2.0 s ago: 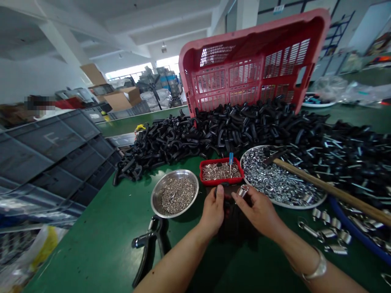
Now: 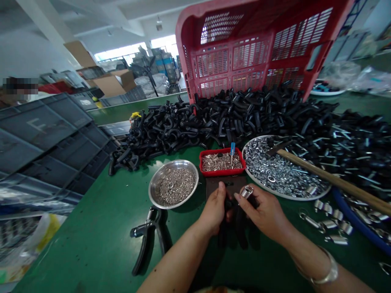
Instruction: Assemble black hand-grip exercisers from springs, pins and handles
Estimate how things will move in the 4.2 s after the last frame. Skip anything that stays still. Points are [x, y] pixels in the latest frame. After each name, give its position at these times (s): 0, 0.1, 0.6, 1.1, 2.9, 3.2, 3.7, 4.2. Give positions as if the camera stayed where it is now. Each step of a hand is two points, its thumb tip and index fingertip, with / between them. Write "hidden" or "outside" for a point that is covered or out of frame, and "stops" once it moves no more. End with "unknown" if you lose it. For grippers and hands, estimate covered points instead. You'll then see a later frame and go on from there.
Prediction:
black hand-grip exerciser with spring: [233, 212] [233, 212] [236, 215] [236, 210] [231, 198] stops
left hand: [223, 182]/[231, 199] [221, 182]/[231, 198] [228, 188]/[231, 200] [226, 190]/[233, 205] [248, 210]/[228, 174] [219, 166]/[217, 163] [218, 160]/[219, 159] [226, 172]/[225, 171]
right hand: [237, 196]/[240, 200] [237, 197]/[240, 201] [237, 202]/[241, 209] [236, 201]/[239, 209] unknown

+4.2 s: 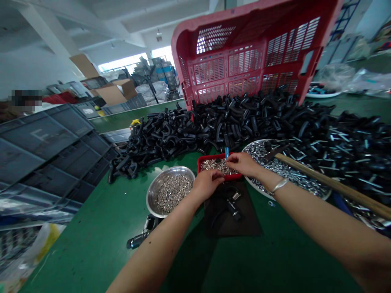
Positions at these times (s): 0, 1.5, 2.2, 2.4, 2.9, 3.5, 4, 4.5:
wooden-handled hammer: [324, 180] [324, 180] [324, 180] [324, 180] [331, 179] [308, 207] [355, 192] [333, 184]
left hand: [223, 178]/[223, 177] [242, 223]/[226, 196] [241, 225]/[227, 196] [240, 226]/[227, 197] [243, 230]/[225, 188] [242, 231]/[225, 188] [238, 217]/[227, 196] unknown
right hand: [227, 164]/[225, 163] [242, 190]/[241, 192] [251, 204]/[237, 191] [258, 194]/[247, 183] [309, 178]/[311, 174] [298, 210]/[286, 189] [290, 189]/[280, 177] [241, 193]/[236, 192]

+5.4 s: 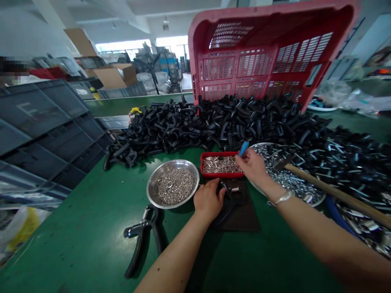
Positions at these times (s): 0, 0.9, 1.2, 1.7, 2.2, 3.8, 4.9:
black hand-grip exerciser with spring: [228, 200] [227, 199] [225, 199] [227, 199] [227, 196] [225, 211] [230, 200]
blue-handled tweezers: [242, 151] [250, 181] [238, 184] [251, 182] [258, 149] [229, 154] [229, 154]
left hand: [224, 188]/[219, 178] [223, 187]/[218, 178] [222, 188]/[219, 179] [222, 188]/[218, 178] [215, 184]/[212, 177] [185, 187]/[182, 186] [220, 188]/[222, 186]
right hand: [236, 158]/[238, 155] [240, 184]/[244, 181] [231, 186]/[234, 183] [241, 184]/[247, 180] [238, 156]/[241, 152] unknown

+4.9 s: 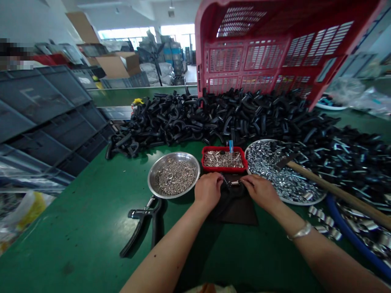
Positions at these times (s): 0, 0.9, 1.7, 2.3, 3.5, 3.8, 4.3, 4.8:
black hand-grip exerciser with spring: [230, 194] [225, 200] [222, 194] [223, 193] [223, 193] [223, 193] [223, 193] [218, 185]
left hand: [221, 181]/[223, 180] [227, 178]/[223, 174] [219, 177]/[221, 177] [218, 182]/[218, 182] [217, 182]/[217, 182] stops
right hand: [244, 180]/[241, 180] [228, 181]/[224, 178] [231, 187]/[229, 186] [231, 187]/[230, 187] [231, 186]/[232, 189] [229, 187]/[232, 188] [229, 187]/[229, 187] [220, 200]/[220, 202]

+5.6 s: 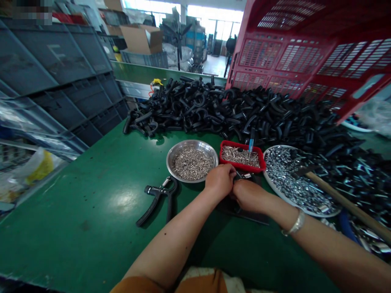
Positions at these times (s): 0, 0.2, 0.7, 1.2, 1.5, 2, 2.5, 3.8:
black hand-grip exerciser with spring: [238, 179] [238, 180] [238, 179] [239, 179] [239, 179] [242, 198] [242, 198] [240, 190]
left hand: [234, 174]/[234, 173] [233, 175]/[234, 174] [234, 175]/[234, 175] [234, 176]/[234, 175] [233, 175]/[234, 175] [248, 181]/[247, 185] [251, 185]/[249, 187] [234, 178]/[232, 178]
right hand: [237, 197]/[235, 201] [237, 194]/[235, 195] [235, 194]/[233, 197] [236, 192]/[232, 195] [237, 193]/[232, 194] [249, 178]/[246, 180] [251, 182]/[249, 184] [249, 184]/[245, 183]

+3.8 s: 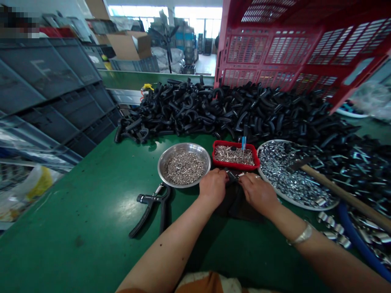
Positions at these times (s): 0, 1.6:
black hand-grip exerciser with spring: [233, 190] [241, 187]
wooden-handled hammer: [342, 194] [387, 208]
left hand: [226, 178]/[225, 178] [239, 183]/[243, 177]
right hand: [243, 183]/[239, 182] [336, 195]/[328, 187]

